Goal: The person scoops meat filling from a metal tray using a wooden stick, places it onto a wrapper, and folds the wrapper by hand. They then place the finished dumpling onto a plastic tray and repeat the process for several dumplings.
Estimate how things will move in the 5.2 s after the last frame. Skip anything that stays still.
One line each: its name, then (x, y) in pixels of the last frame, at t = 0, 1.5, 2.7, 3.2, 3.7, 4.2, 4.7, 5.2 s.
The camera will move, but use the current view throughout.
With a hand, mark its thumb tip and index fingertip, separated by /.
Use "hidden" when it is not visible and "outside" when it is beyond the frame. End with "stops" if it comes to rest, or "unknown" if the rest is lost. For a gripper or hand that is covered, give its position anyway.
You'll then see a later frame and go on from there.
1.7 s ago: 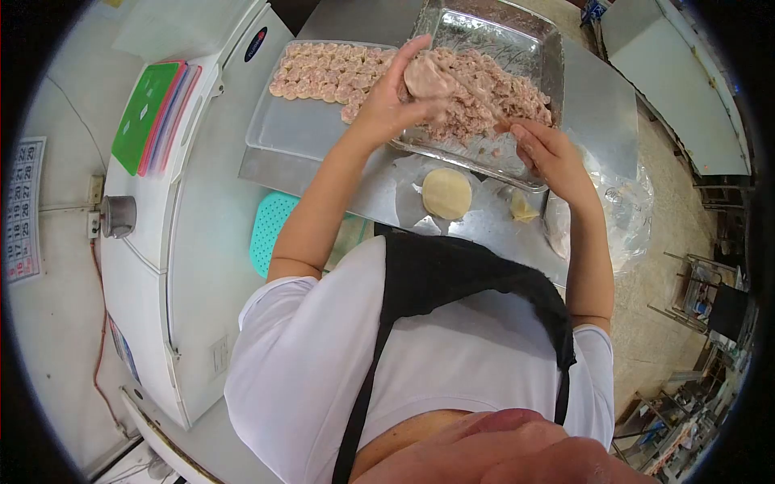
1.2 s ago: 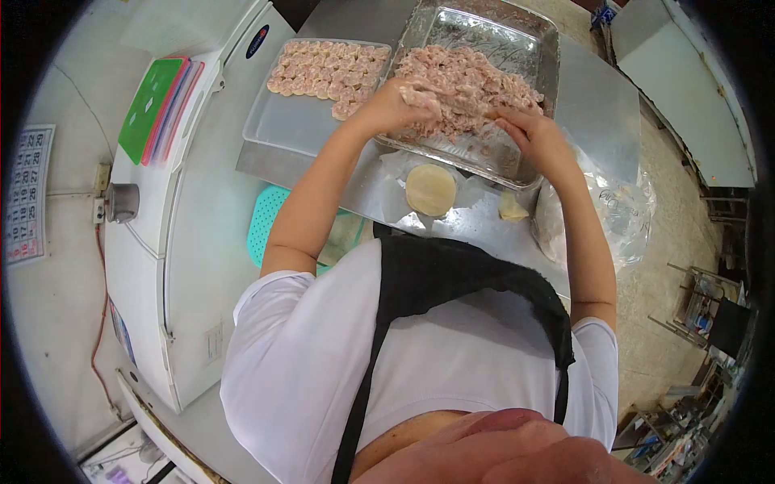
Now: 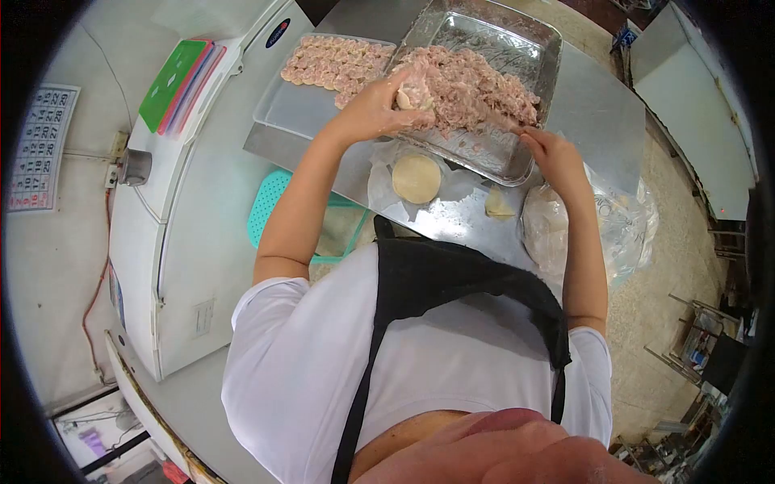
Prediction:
wooden spreading stick: (499, 119) (318, 99) (443, 162) (443, 114) (434, 132) (426, 133) (412, 112) (417, 106)
meat dumpling in round wrapper: (414, 97) (308, 84) (336, 89) (336, 96) stops
meat dumpling in round wrapper: hidden hidden hidden (401, 171) (416, 173) (340, 100) (309, 83) (334, 80)
left hand: (428, 116)/(424, 78) (307, 109)/(318, 83) (337, 98)/(333, 77) (371, 146)/(381, 122) (411, 175)/(416, 167) (328, 95)/(332, 85) (301, 79)/(309, 68) (331, 73)/(341, 64)
right hand: (524, 138)/(521, 132) (341, 110)/(347, 99) (441, 199)/(444, 197) (464, 122)/(483, 132) (454, 132)/(461, 142) (451, 134)/(463, 143) (427, 110)/(440, 117) (424, 106)/(432, 120)

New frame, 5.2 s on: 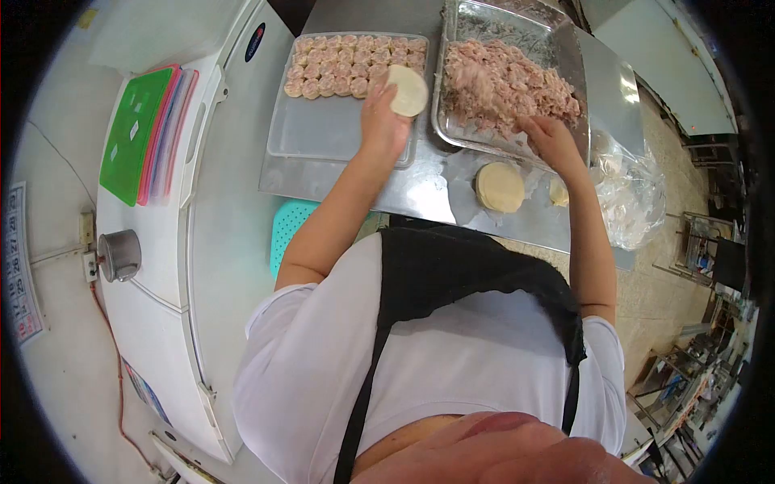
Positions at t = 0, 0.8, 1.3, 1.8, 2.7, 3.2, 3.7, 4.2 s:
wooden spreading stick: (504, 116) (535, 113) (492, 140) (513, 121) (571, 123) (596, 126) (564, 122) (509, 113)
meat dumpling in round wrapper: (406, 91) (505, 92) (433, 74) (486, 106) (539, 113) (576, 130) (492, 111) (324, 113)
left hand: (397, 82)/(398, 68) (456, 49)/(494, 55) (445, 85)/(422, 49) (497, 123)/(500, 100) (549, 135)/(534, 94) (582, 145)/(582, 121) (507, 136)/(496, 101) (339, 129)/(328, 94)
right hand: (519, 119)/(518, 130) (576, 137)/(571, 124) (515, 132)/(524, 136) (555, 136)/(546, 126) (594, 136)/(591, 131) (619, 151)/(610, 141) (599, 149)/(593, 136) (539, 153)/(536, 139)

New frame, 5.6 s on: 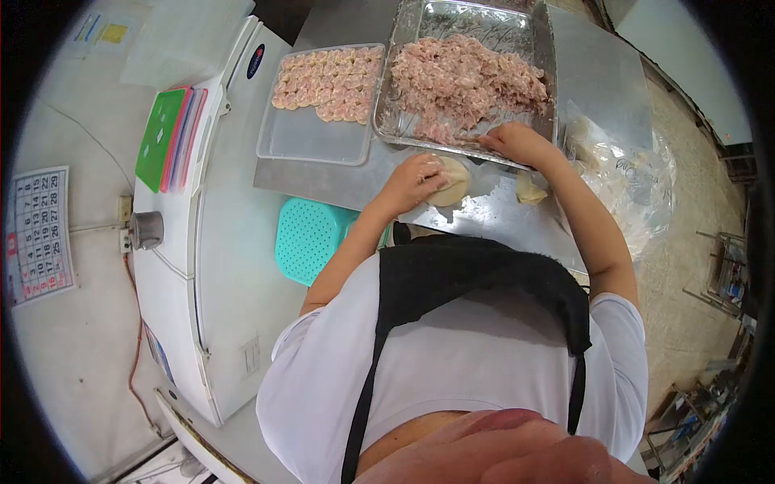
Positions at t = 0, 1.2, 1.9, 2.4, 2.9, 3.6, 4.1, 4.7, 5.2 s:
wooden spreading stick: (458, 142) (427, 81) (479, 82) (483, 107) (447, 95) (417, 131) (430, 90) (484, 85) (492, 85)
meat dumpling in round wrapper: (449, 180) (368, 67) (417, 80) (385, 77) (330, 80) (316, 97) (368, 85) (417, 95) (417, 91)
left hand: (444, 182)/(446, 174) (335, 55)/(377, 47) (370, 59)/(415, 49) (343, 67)/(375, 57) (356, 87)/(329, 52) (348, 103)/(331, 80) (404, 106)/(402, 73) (441, 106)/(434, 89) (448, 109)/(438, 72)
right hand: (484, 137)/(496, 142) (460, 104)/(462, 93) (510, 108)/(512, 105) (506, 107)/(512, 103) (454, 94)/(469, 97) (441, 124)/(462, 129) (461, 103)/(456, 95) (511, 105)/(506, 94) (532, 104)/(524, 94)

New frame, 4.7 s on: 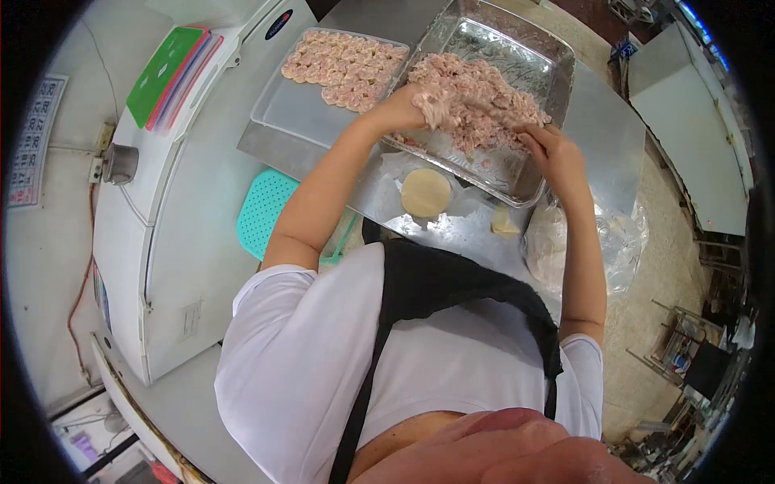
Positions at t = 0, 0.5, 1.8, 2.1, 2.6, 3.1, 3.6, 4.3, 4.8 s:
wooden spreading stick: (496, 116) (504, 118) (421, 119) (343, 114) (459, 168) (474, 163) (473, 166) (465, 163) (441, 142)
meat dumpling in round wrapper: (431, 106) (436, 103) (375, 107) (313, 99) (294, 96) (316, 84) stops
meat dumpling in round wrapper: hidden hidden hidden hidden (429, 193) (429, 193) (429, 193) (418, 159) (337, 101)
left hand: (449, 123)/(447, 105) (458, 128)/(460, 91) (386, 133)/(391, 102) (328, 125)/(335, 87) (297, 104)/(295, 78) (324, 92)/(315, 69) (413, 183)/(418, 167) (406, 151)/(406, 145) (320, 91)/(329, 85)
right hand: (516, 142)/(513, 130) (535, 146)/(531, 135) (462, 140)/(462, 125) (369, 138)/(374, 127) (454, 208)/(459, 198) (485, 189)/(489, 193) (512, 173)/(519, 177) (496, 171)/(505, 173) (456, 148)/(469, 156)

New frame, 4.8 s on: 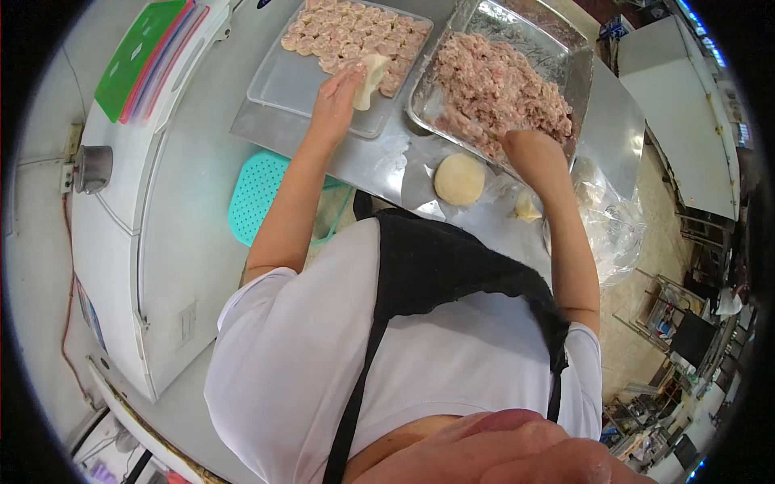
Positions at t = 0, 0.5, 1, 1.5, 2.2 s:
wooden spreading stick: (482, 131) (498, 87) (498, 103) (559, 113) (539, 113)
meat dumpling in round wrapper: (371, 80) (454, 64) (460, 63) (515, 74) (486, 91)
left hand: (363, 68)/(366, 61) (417, 28)/(444, 31) (409, 18)/(468, 34) (533, 88)/(530, 47) (513, 119)/(504, 91)
right hand: (500, 140)/(509, 147) (504, 105)/(493, 106) (533, 135)/(534, 120) (581, 138)/(563, 137) (558, 139)/(555, 123)

